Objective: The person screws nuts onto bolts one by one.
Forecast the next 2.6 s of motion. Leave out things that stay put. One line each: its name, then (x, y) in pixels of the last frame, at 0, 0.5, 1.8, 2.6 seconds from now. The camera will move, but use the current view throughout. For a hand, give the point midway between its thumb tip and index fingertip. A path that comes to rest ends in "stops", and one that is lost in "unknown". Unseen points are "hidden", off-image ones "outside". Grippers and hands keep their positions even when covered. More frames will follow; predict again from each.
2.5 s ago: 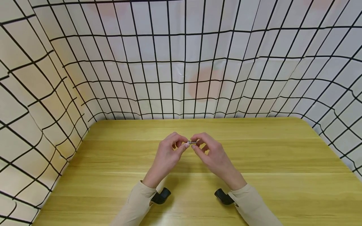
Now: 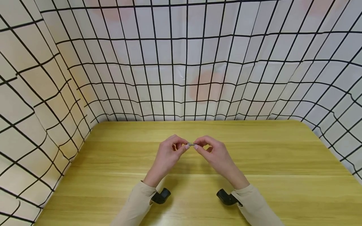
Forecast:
small metal bolt: (192, 144) (193, 146) (191, 153) (192, 154)
small silver nut: (189, 144) (191, 146) (190, 153) (190, 154)
left hand: (195, 145) (197, 146) (195, 152) (196, 154)
right hand: (200, 145) (202, 146) (199, 153) (201, 154)

